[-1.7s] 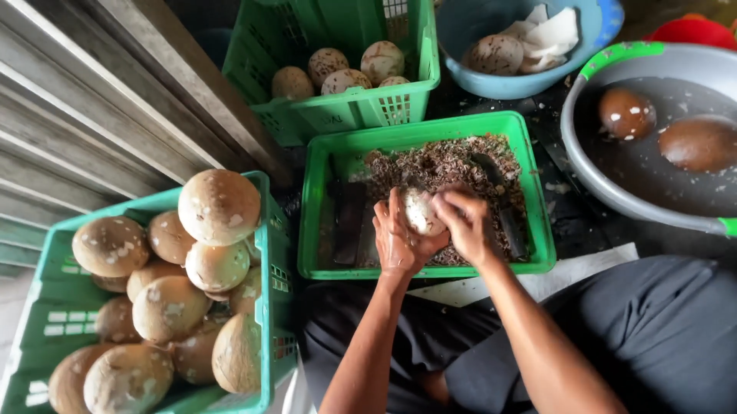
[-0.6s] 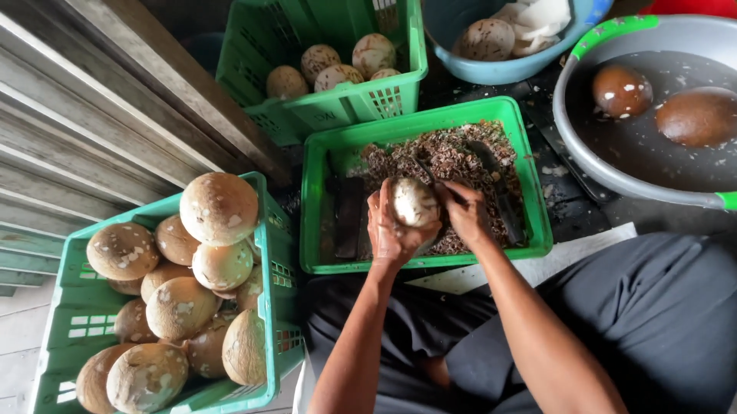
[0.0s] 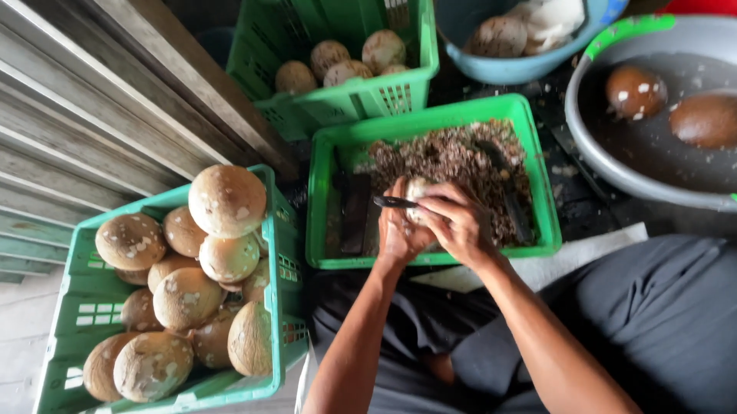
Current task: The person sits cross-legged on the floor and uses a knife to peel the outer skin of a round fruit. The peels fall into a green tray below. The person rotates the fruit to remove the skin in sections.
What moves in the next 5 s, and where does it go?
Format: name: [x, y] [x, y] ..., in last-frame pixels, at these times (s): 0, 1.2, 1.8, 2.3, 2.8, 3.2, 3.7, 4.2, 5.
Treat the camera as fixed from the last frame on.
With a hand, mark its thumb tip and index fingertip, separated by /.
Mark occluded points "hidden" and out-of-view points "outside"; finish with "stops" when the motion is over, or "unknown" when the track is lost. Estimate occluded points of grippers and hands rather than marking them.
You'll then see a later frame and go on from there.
partly peeled coconut: [419, 205] [424, 190] [425, 194] [425, 180] [420, 185] [430, 186] [427, 201] [421, 186] [431, 182]
small dark peeling knife: [403, 204] hidden [415, 157] [450, 150] [393, 178] [430, 157] [436, 183] [397, 174] [426, 153]
left hand: [450, 216]/[407, 167] [447, 211]/[406, 162] [452, 218]/[410, 168] [455, 206]/[393, 161] [454, 207]/[416, 163] [452, 212]/[407, 164] [454, 218]/[401, 167] [450, 202]/[404, 168] [453, 219]/[407, 171]
right hand: [428, 196]/[425, 198] [423, 166]/[422, 165] [421, 173]/[422, 170] [457, 161]/[454, 165] [417, 175]/[416, 175] [437, 169]/[440, 166] [422, 183]/[423, 176] [414, 183]/[416, 178] [427, 170]/[427, 164]

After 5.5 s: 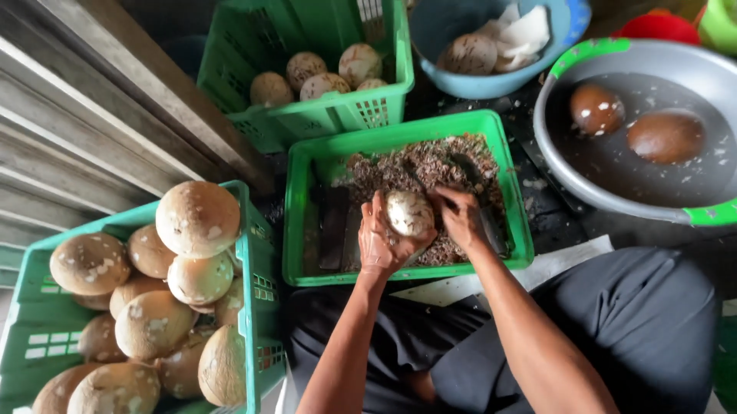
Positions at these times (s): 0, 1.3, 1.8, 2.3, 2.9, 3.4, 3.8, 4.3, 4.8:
partly peeled coconut: [409, 215] [388, 213] [387, 212] [390, 212] [382, 212] [388, 218] stops
small dark peeling knife: [438, 193] [426, 186] [424, 187] [428, 187] [360, 206] [378, 198] [406, 191] [387, 188] [427, 183]
left hand: [432, 232]/[384, 188] [406, 242]/[366, 188] [408, 244]/[371, 190] [407, 245]/[376, 186] [412, 234]/[369, 188] [414, 239]/[369, 191] [415, 238]/[370, 191] [412, 239]/[365, 192] [405, 244]/[369, 183]
right hand: [422, 196]/[421, 193] [431, 198]/[427, 196] [431, 198]/[427, 196] [432, 194]/[429, 193] [377, 201]/[378, 200] [394, 195]/[392, 194] [397, 194]/[397, 193] [391, 196]/[391, 196] [430, 189]/[427, 190]

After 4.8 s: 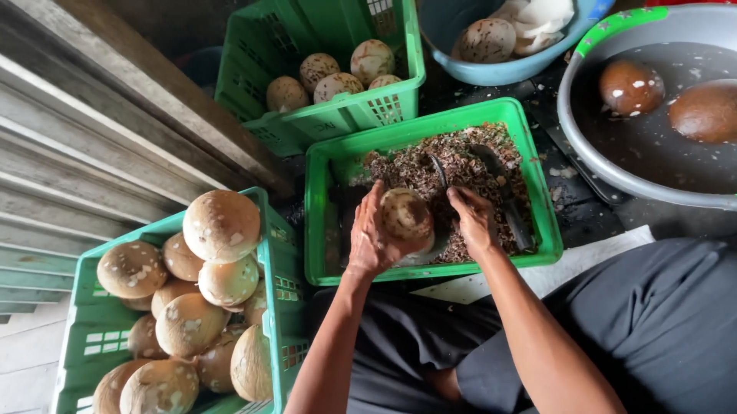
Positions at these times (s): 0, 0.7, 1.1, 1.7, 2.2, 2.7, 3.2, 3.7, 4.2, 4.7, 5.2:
partly peeled coconut: [404, 215] [404, 207] [408, 217] [404, 202] [406, 197] [408, 216] [410, 205] [418, 213] [420, 205] [416, 220] [410, 202]
small dark peeling knife: [444, 181] [423, 190] [409, 197] [388, 198] [412, 175] [396, 187] [457, 166] [433, 169] [409, 172] [423, 198] [446, 166]
left hand: [422, 245]/[384, 184] [431, 235]/[386, 194] [435, 237]/[389, 204] [430, 231]/[385, 193] [432, 229]/[383, 193] [437, 236]/[389, 203] [437, 233]/[386, 186] [442, 245]/[399, 196] [442, 239]/[397, 194] [443, 240]/[395, 195] [434, 236]/[392, 192]
right hand: [447, 188]/[445, 188] [403, 197]/[402, 195] [394, 199]/[395, 199] [412, 199]/[411, 199] [412, 193]/[414, 192] [405, 194]/[403, 192] [459, 177]/[459, 179] [408, 195]/[408, 191] [413, 186]/[412, 182] [414, 198]/[414, 195] [453, 184]/[456, 184]

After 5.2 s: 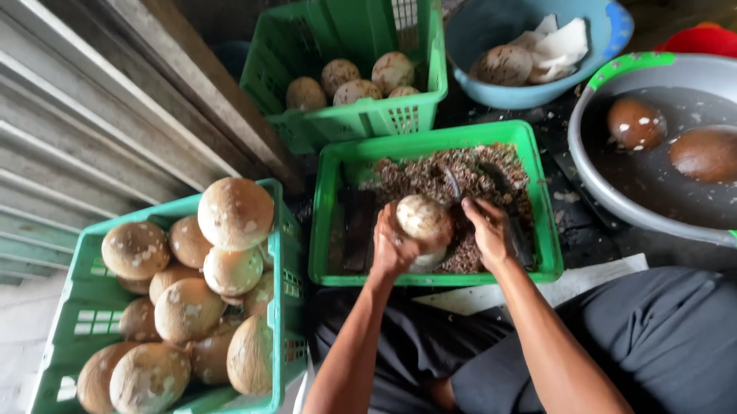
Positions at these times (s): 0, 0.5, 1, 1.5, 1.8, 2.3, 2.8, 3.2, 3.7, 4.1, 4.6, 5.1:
partly peeled coconut: [421, 220] [413, 229] [423, 230] [429, 226] [431, 228] [427, 229] [426, 226] [431, 233] stops
small dark peeling knife: [456, 189] [390, 222] [414, 210] [439, 198] [418, 201] [448, 197] [402, 208] [444, 203] [423, 210] [429, 199] [437, 205] [460, 210]
right hand: [462, 206]/[463, 207] [414, 212]/[408, 212] [428, 211]/[427, 208] [425, 211]/[428, 210] [414, 209]/[415, 209] [448, 200]/[447, 201] [423, 215]/[423, 212] [445, 205]/[444, 207] [434, 216]/[431, 212] [429, 205]/[432, 203] [434, 207]/[435, 206] [460, 213]/[456, 215]

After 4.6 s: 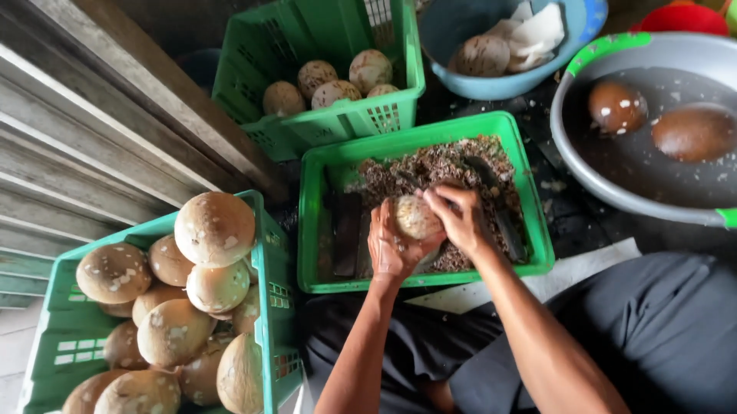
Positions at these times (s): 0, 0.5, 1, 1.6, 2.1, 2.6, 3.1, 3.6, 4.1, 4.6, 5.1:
partly peeled coconut: [417, 217] [419, 219] [419, 213] [415, 201] [415, 208] [407, 202] [390, 213] [384, 209] [387, 202] [387, 216] [385, 199]
small dark peeling knife: [423, 190] [447, 194] [409, 183] [421, 181] [431, 180] [390, 184] [445, 173] [384, 201] [380, 198] [376, 195] [421, 168]
left hand: [435, 233]/[394, 191] [437, 234]/[391, 199] [446, 237]/[396, 195] [437, 233]/[395, 194] [442, 233]/[395, 199] [432, 228]/[393, 193] [400, 248]/[375, 184] [411, 236]/[370, 185] [412, 232]/[368, 188] [404, 233]/[365, 188] [412, 219]/[361, 189]
right hand: [419, 192]/[420, 191] [447, 197]/[443, 199] [412, 192]/[412, 190] [417, 190]/[422, 187] [434, 195]/[434, 191] [411, 196]/[409, 187] [449, 183]/[444, 181] [400, 206]/[397, 203] [385, 191]/[387, 192] [389, 196]/[391, 194] [422, 182]/[418, 182]

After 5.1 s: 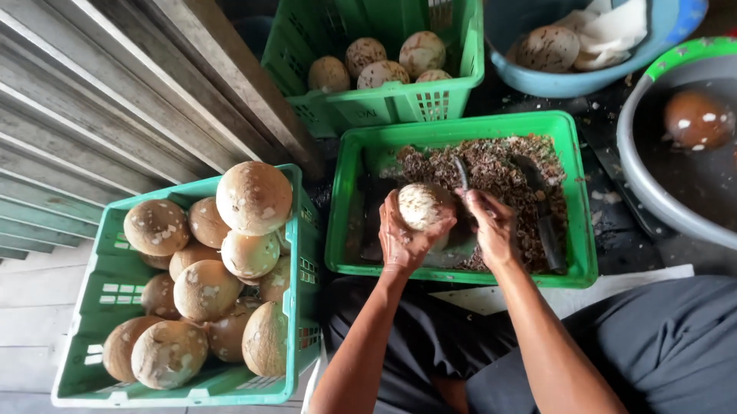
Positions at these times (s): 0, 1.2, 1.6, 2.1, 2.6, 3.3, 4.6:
small dark peeling knife: [464, 179] [432, 188] [460, 189] [421, 179] [433, 189] [457, 191] [416, 190]
left hand: [452, 231]/[401, 196] [445, 250]/[404, 196] [445, 248]/[416, 189] [453, 240]/[412, 190] [453, 242]/[408, 195] [444, 237]/[406, 189] [448, 240]/[418, 191]
right hand: [464, 194]/[460, 193] [432, 193]/[431, 196] [462, 198]/[460, 198] [430, 188]/[430, 187] [434, 194]/[435, 192] [448, 200]/[447, 200] [434, 197]/[433, 193]

